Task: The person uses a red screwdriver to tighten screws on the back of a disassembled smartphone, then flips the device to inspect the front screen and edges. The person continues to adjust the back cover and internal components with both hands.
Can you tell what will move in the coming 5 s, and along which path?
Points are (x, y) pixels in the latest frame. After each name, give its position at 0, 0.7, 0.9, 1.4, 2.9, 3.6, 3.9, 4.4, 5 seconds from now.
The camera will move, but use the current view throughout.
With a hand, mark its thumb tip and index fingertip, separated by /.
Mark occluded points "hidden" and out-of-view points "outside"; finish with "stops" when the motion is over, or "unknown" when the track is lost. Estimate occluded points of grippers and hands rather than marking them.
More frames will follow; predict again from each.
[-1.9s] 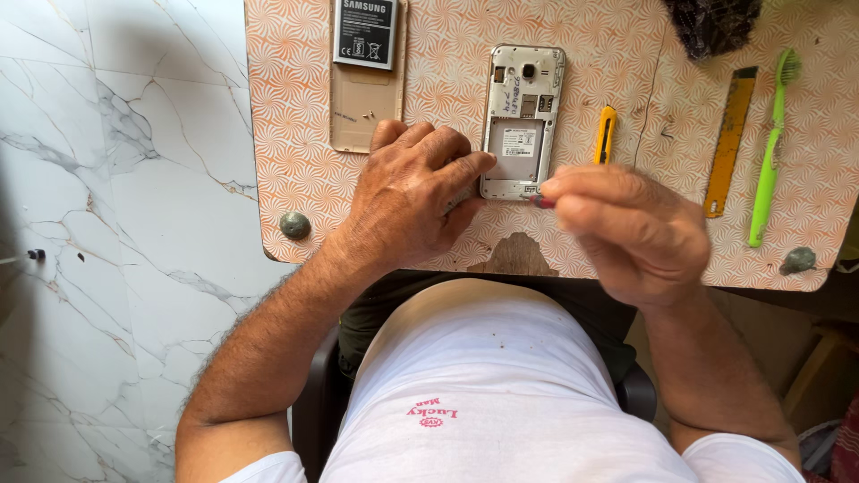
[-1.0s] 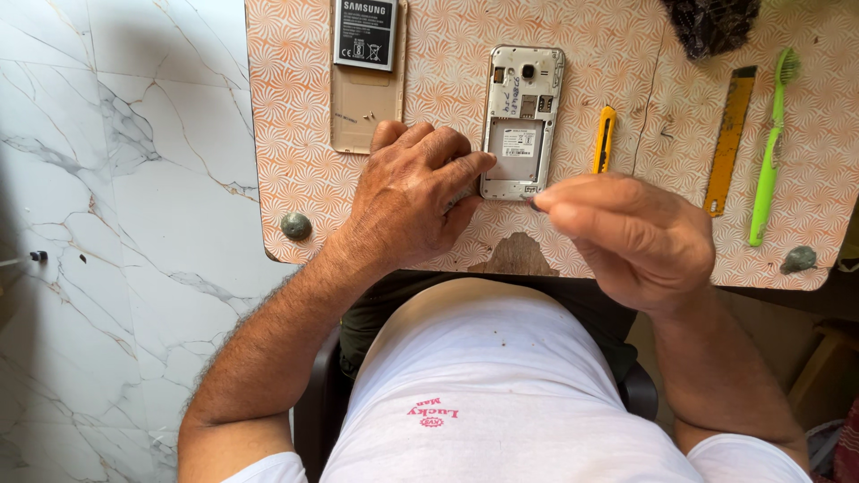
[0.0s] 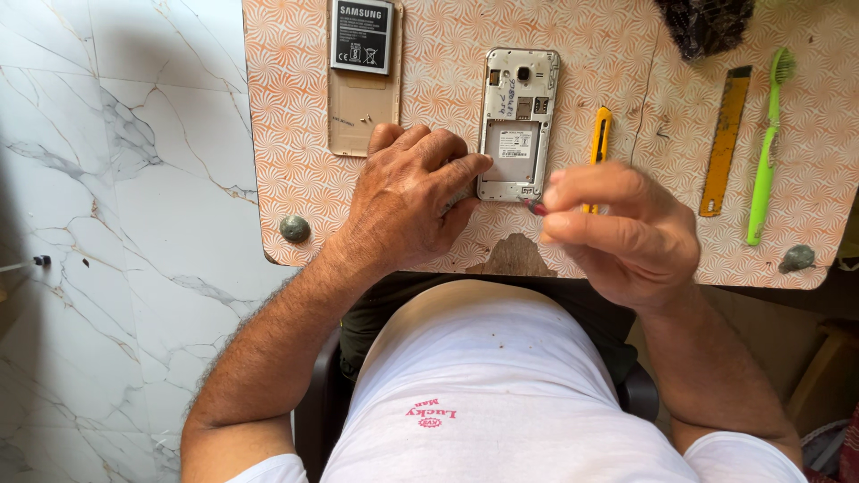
red screwdriver: (537, 207) (535, 201) (533, 202) (539, 202) (656, 174) (660, 172) (679, 168) (664, 178) (650, 180)
gold smartphone with exposed back: (518, 125) (520, 126) (520, 126) (521, 127) (537, 128) stops
left hand: (470, 199)/(485, 163) (473, 198)/(487, 163) (471, 201)/(486, 163) (471, 202)/(486, 164) (521, 195)/(575, 152) (521, 206)/(541, 180) (373, 129)/(376, 64) (399, 142)/(396, 94) (368, 164)/(366, 140)
right hand: (541, 237)/(549, 221) (559, 223)/(563, 208) (553, 223)/(556, 207) (552, 221)/(556, 201) (669, 181)/(740, 148) (683, 176)/(763, 141) (696, 172)/(758, 140) (681, 181)/(748, 138) (660, 185)/(724, 145)

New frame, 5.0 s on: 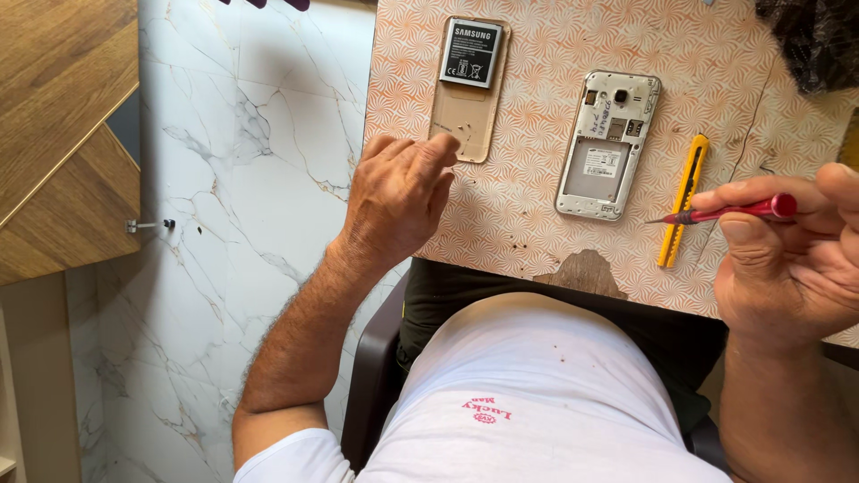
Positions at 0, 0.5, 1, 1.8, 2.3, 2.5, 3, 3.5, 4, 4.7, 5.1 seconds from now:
red screwdriver: (725, 212) (720, 223) (632, 222) (608, 214) (603, 210) (600, 211) (601, 213) (566, 213) (555, 212) (562, 211) (565, 212)
left hand: (449, 167)/(451, 146) (451, 149)/(453, 138) (524, 183)/(531, 171) (556, 227)/(569, 187) (559, 224)/(570, 188) (558, 224)/(570, 190) stops
right hand: (735, 219)/(810, 184) (733, 227)/(814, 188) (632, 239)/(677, 216) (617, 228)/(659, 206) (611, 221)/(652, 204) (607, 224)/(642, 211) (608, 224)/(650, 213) (593, 237)/(611, 224) (567, 237)/(570, 223) (566, 249)/(570, 233) (580, 238)/(582, 221)

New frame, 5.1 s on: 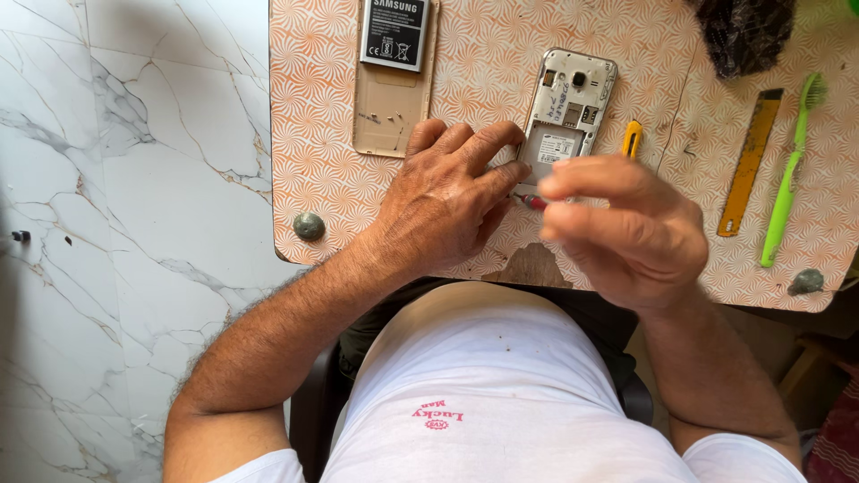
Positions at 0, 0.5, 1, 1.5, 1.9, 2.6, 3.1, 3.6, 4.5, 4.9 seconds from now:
red screwdriver: (536, 203) (537, 201) (534, 206) (529, 202) (536, 204) (534, 199) (529, 199) (534, 198) (554, 214) (553, 166)
left hand: (504, 203)/(522, 171) (503, 204)/(521, 172) (504, 203)/(519, 171) (504, 203)/(518, 171) (504, 201)/(520, 169) (502, 200)/(515, 171) (503, 201)/(521, 165) (501, 199)/(519, 166) (502, 178)/(537, 126) (509, 181)/(552, 125)
right hand: (552, 230)/(557, 214) (543, 230)/(555, 211) (548, 247)/(549, 233) (548, 238)/(552, 223) (545, 239)/(554, 218) (535, 231)/(550, 207) (544, 229)/(551, 213) (555, 221)/(569, 201) (550, 228)/(549, 201) (551, 172)/(562, 125)

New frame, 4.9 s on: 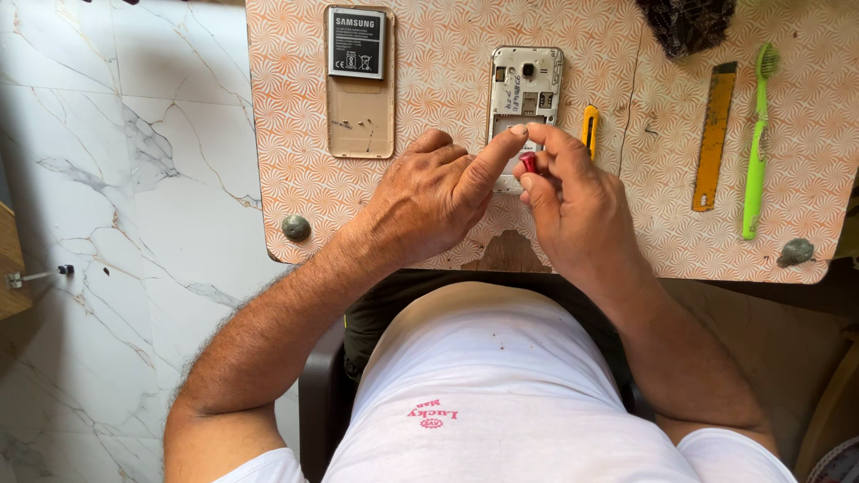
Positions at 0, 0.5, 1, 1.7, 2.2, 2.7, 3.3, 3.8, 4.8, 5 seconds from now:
red screwdriver: (529, 164) (548, 166) (565, 163) (564, 159) (546, 162) (546, 159) (546, 162) (603, 171) (678, 79) (638, 50)
left hand: (489, 182)/(513, 123) (492, 180)/(536, 131) (490, 179)/(523, 111) (471, 183)/(492, 93) (343, 128)/(328, 25) (322, 101)/(307, 20) (428, 277)/(478, 217) outside (525, 225)/(526, 182) (499, 206)/(495, 171)
right hand: (527, 170)/(532, 125) (528, 171)/(532, 122) (520, 168)/(536, 126) (518, 167)/(530, 119) (524, 164)/(531, 122) (522, 165)/(530, 123) (532, 170)/(535, 127) (628, 137)/(660, 114) (657, 113)/(723, 85) (630, 105)/(700, 83)

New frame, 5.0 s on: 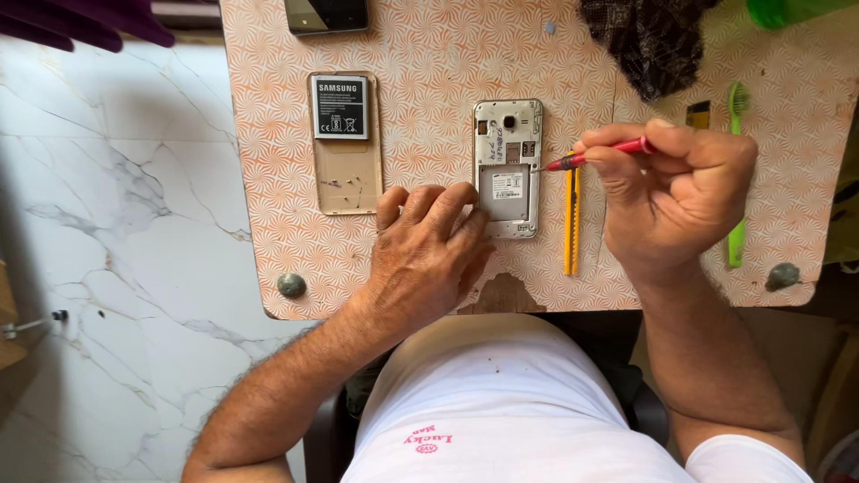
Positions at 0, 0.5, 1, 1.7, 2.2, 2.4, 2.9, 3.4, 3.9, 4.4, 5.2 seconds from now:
red screwdriver: (597, 154) (573, 147) (617, 173) (551, 173) (588, 153) (601, 154) (637, 178) stops
gold smartphone with exposed back: (507, 169) (507, 169) (507, 169) (507, 169) (507, 169) (507, 169) (507, 169) (500, 171) (513, 168) (502, 164) (578, 179)
yellow utility knife: (572, 215) (572, 215) (572, 215) (572, 215) (572, 215) (572, 215) (587, 174) (580, 192) stops
left hand: (487, 247)/(482, 215) (479, 244)/(483, 223) (483, 234)/(486, 198) (479, 232)/(470, 221) (461, 205)/(454, 175) (487, 241)/(474, 214) (497, 251)/(476, 229) (492, 244)/(478, 219) (461, 217)/(450, 228) (445, 217)/(433, 227) (445, 207)/(434, 186)
right hand: (603, 159)/(666, 139) (585, 152)/(636, 136) (638, 176)/(680, 132) (564, 176)/(594, 137) (574, 172)/(598, 137) (588, 162)/(608, 137) (581, 190)/(598, 165) (515, 210)/(546, 185) (514, 208)/(525, 202) (496, 207)/(525, 150) (629, 231)/(581, 160)

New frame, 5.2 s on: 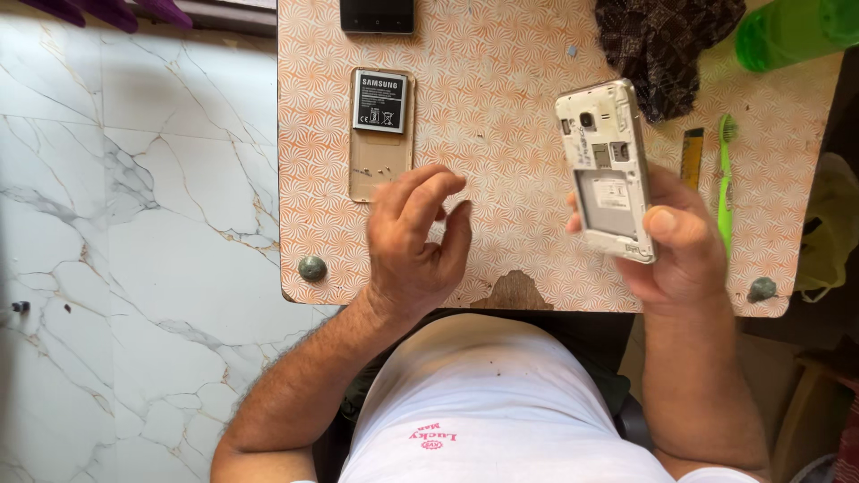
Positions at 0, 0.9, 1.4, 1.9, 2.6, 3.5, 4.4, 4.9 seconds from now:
gold smartphone with exposed back: (607, 170) (466, 242) (479, 244) (501, 210) (510, 196) (533, 177) (531, 170) (527, 171)
left hand: (467, 199)/(461, 177) (452, 246)/(441, 211) (463, 246)/(453, 204) (472, 223)/(470, 173) (491, 210)/(482, 156) (532, 206)/(501, 149) (526, 195)/(494, 165) (524, 191)/(492, 165)
right hand: (649, 221)/(601, 157) (466, 130)/(477, 131) (395, 151)/(397, 142) (551, 179)/(542, 158) (533, 237)/(530, 209) (518, 231)/(549, 219) (514, 238)/(544, 218) (512, 233)/(542, 215)

